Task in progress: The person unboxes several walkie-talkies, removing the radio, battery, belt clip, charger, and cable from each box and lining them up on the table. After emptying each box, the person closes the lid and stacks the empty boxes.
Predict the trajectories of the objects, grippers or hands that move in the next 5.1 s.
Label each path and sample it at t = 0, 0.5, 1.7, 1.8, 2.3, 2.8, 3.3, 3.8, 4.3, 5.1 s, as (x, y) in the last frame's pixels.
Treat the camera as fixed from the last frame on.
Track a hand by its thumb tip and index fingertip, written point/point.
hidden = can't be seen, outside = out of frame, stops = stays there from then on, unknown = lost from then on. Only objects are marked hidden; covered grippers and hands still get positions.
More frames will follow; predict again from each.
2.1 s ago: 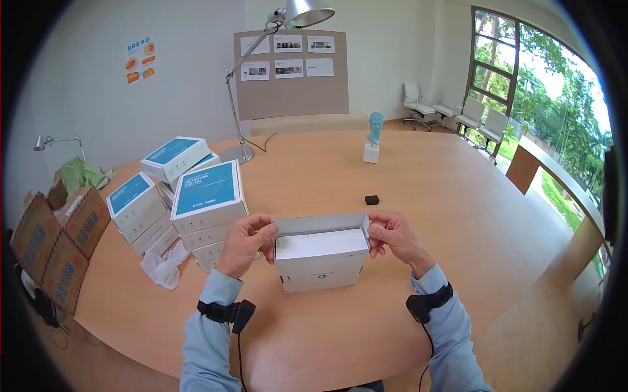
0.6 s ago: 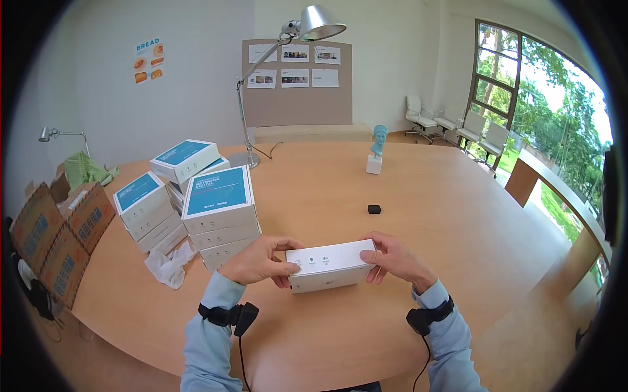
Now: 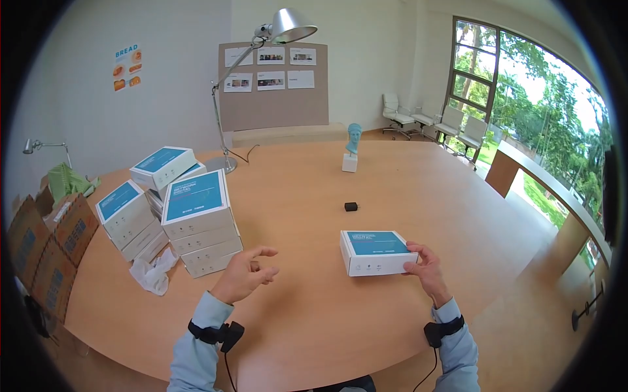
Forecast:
white and teal box: (378, 252) (404, 240) (192, 189) (189, 190) (192, 189) (234, 178) (266, 152) stops
stack of four white and teal boxes: (201, 223) (201, 223) (201, 223) (201, 223) (209, 241) (245, 229) (271, 198) stops
crumpled white plastic bag: (153, 272) (153, 272) (153, 272) (153, 272) (153, 272) (153, 272) (153, 272) (153, 272) (120, 286) (114, 300)
left hand: (278, 271)/(276, 257) (239, 281)/(241, 276) (164, 254)/(167, 250) (167, 252)/(171, 249) (173, 249)/(183, 245) (205, 236)/(215, 230) (237, 202)/(245, 200) (203, 243)/(199, 237) (149, 281)/(151, 274) (136, 263)/(123, 256)
right hand: (404, 265)/(406, 248) (430, 252)/(432, 245) (221, 185)/(223, 179) (216, 189)/(222, 179) (225, 248)/(235, 224) (261, 241)/(265, 222) (285, 206)/(291, 193) (304, 212)/(308, 202) (301, 231)/(302, 220) (184, 258)/(180, 252)

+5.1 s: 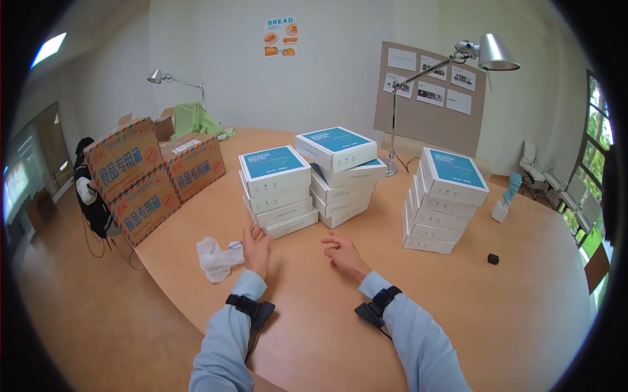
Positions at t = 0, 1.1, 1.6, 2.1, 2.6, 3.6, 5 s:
white and teal box: (274, 168) (307, 219) (336, 252) (343, 250) (339, 250) (456, 295) (455, 296)
white and teal box: (279, 199) (314, 265) (338, 305) (345, 304) (342, 304) (448, 334) (449, 334)
white and teal box: (284, 213) (319, 281) (348, 325) (348, 325) (346, 323) (408, 309) (452, 325)
white and teal box: (290, 225) (325, 291) (347, 332) (347, 332) (347, 332) (347, 332) (327, 317)
left hand: (270, 235)/(253, 220) (295, 308)/(279, 283) (285, 308)/(264, 279) (317, 306)/(294, 266) (290, 298)/(296, 274) (425, 351)/(413, 315) (301, 357)/(293, 329)
right hand: (328, 250)/(324, 242) (358, 295)/(353, 290) (408, 274)/(394, 270) (395, 261)/(385, 260) (381, 279)/(375, 260) (478, 326)/(476, 302) (369, 359)/(374, 331)

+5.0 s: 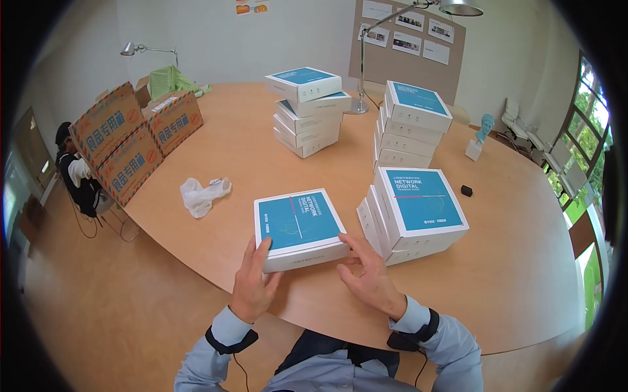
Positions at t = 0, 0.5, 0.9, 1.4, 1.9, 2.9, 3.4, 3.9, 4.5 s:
white and teal box: (420, 205) (420, 205) (420, 205) (373, 185) (312, 197) (321, 197) (296, 191) stops
white and teal box: (420, 246) (420, 246) (417, 246) (369, 234) (321, 236) stops
white and teal box: (373, 230) (373, 230) (373, 230) (373, 230) (373, 230) (373, 230) (373, 230) (373, 230) (424, 228)
white and teal box: (299, 228) (305, 226) (308, 260) stops
left hand: (278, 271)/(267, 237) (288, 269)/(280, 236) (395, 260)/(385, 227) (356, 239)/(340, 205) (274, 247)/(259, 226) (303, 217)/(293, 202) (264, 205)/(245, 186) (337, 269)/(337, 244) (385, 277)/(382, 245)
right hand: (342, 268)/(342, 236) (480, 228)/(485, 211) (461, 216)/(447, 217) (414, 204)/(404, 204) (406, 218)/(408, 207) (366, 239)/(363, 219) (348, 191)/(350, 174) (448, 232)/(449, 222) (438, 247)/(440, 239)

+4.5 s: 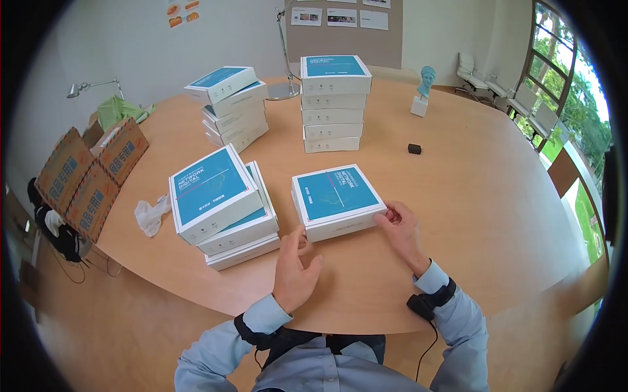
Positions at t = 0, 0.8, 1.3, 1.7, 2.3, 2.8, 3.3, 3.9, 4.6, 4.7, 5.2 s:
white and teal box: (338, 200) (361, 200) (376, 204) (373, 205) (374, 205) (376, 195) (375, 200) (375, 204) (382, 202) (381, 204) (376, 213)
left hand: (317, 259)/(306, 227) (331, 242)/(349, 217) (351, 195)/(363, 185) (363, 186)/(370, 176) (381, 174)/(385, 163) (364, 170)/(369, 153) (326, 212)/(326, 198) (337, 191)/(331, 166) (331, 214)/(341, 190) (328, 227)/(341, 198) (321, 251)/(335, 221)
right hand: (377, 216)/(380, 207) (411, 188)/(406, 194) (416, 189)/(405, 193) (414, 193)/(403, 193) (396, 210)/(402, 181) (397, 207)/(405, 181) (410, 208)/(413, 182) (415, 210)/(418, 186) (411, 223)/(411, 196) (412, 225)/(409, 199) (418, 231)/(407, 210)

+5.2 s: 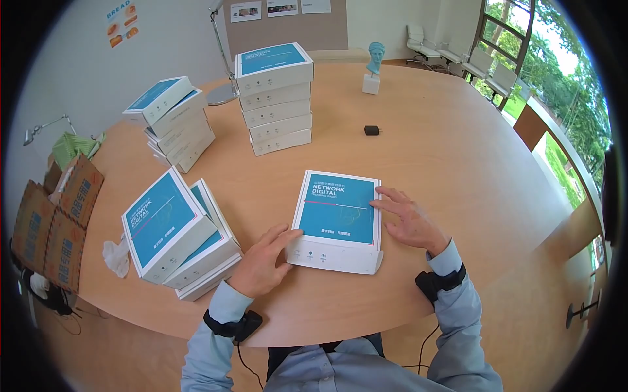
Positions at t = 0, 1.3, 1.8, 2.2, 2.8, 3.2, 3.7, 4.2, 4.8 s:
white and teal box: (167, 222) (167, 222) (167, 222) (167, 222) (167, 222) (167, 222) (181, 258) (138, 213) (115, 197)
white and teal box: (205, 257) (205, 257) (205, 257) (205, 257) (205, 257) (205, 257) (199, 266) (153, 224) (130, 207)
white and teal box: (338, 218) (349, 213) (353, 203) (354, 210) (305, 191) (131, 209) (146, 209) (120, 180) (104, 171)
white and teal box: (210, 282) (210, 282) (210, 282) (210, 282) (210, 282) (210, 282) (198, 286) (160, 240) (140, 222)
left hand: (289, 264)/(296, 230) (286, 192)/(300, 182) (292, 176)/(302, 181) (301, 198)/(307, 190) (272, 248)/(264, 206) (137, 270)/(118, 247) (135, 281)/(147, 261) (113, 237)/(124, 224) (105, 229)/(106, 225)
right hand: (389, 222)/(373, 202) (418, 188)/(399, 169) (408, 174)/(396, 162) (409, 185)/(398, 170) (393, 192)/(388, 161) (205, 215)/(190, 188) (224, 218)/(220, 213) (162, 189)/(163, 194) (194, 159)/(191, 159)

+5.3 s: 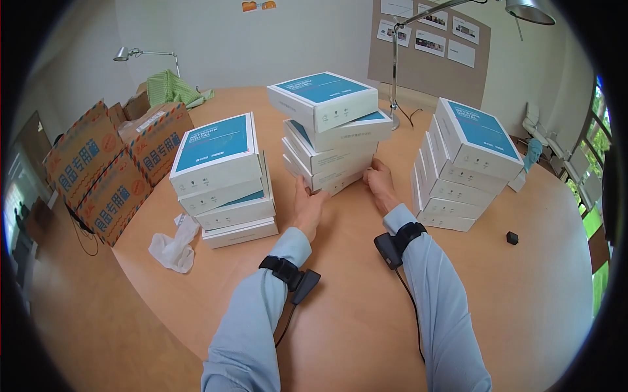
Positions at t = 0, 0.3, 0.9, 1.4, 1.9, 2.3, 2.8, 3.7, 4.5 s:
white and teal box: (322, 98) (329, 111) (423, 243) (470, 317) (579, 286) (543, 325) (499, 345) (486, 340) (486, 340)
white and teal box: (345, 130) (355, 150) (458, 291) (434, 390) (434, 390) (482, 348) (486, 368) outside outside
stack of three white and teal boxes: (329, 165) (336, 186) (374, 313) (416, 391) stops
left hand: (326, 195)/(306, 174) (332, 223)/(312, 193) (377, 380)/(358, 335) (363, 333)/(330, 259) (384, 283)/(356, 227) (390, 297)/(363, 262) (366, 351)/(400, 333) (314, 384)/outside (209, 380)/(204, 369)
right hand: (366, 175)/(366, 160) (372, 194)/(373, 176) (443, 315)/(446, 283) (482, 373)/(538, 342) unknown

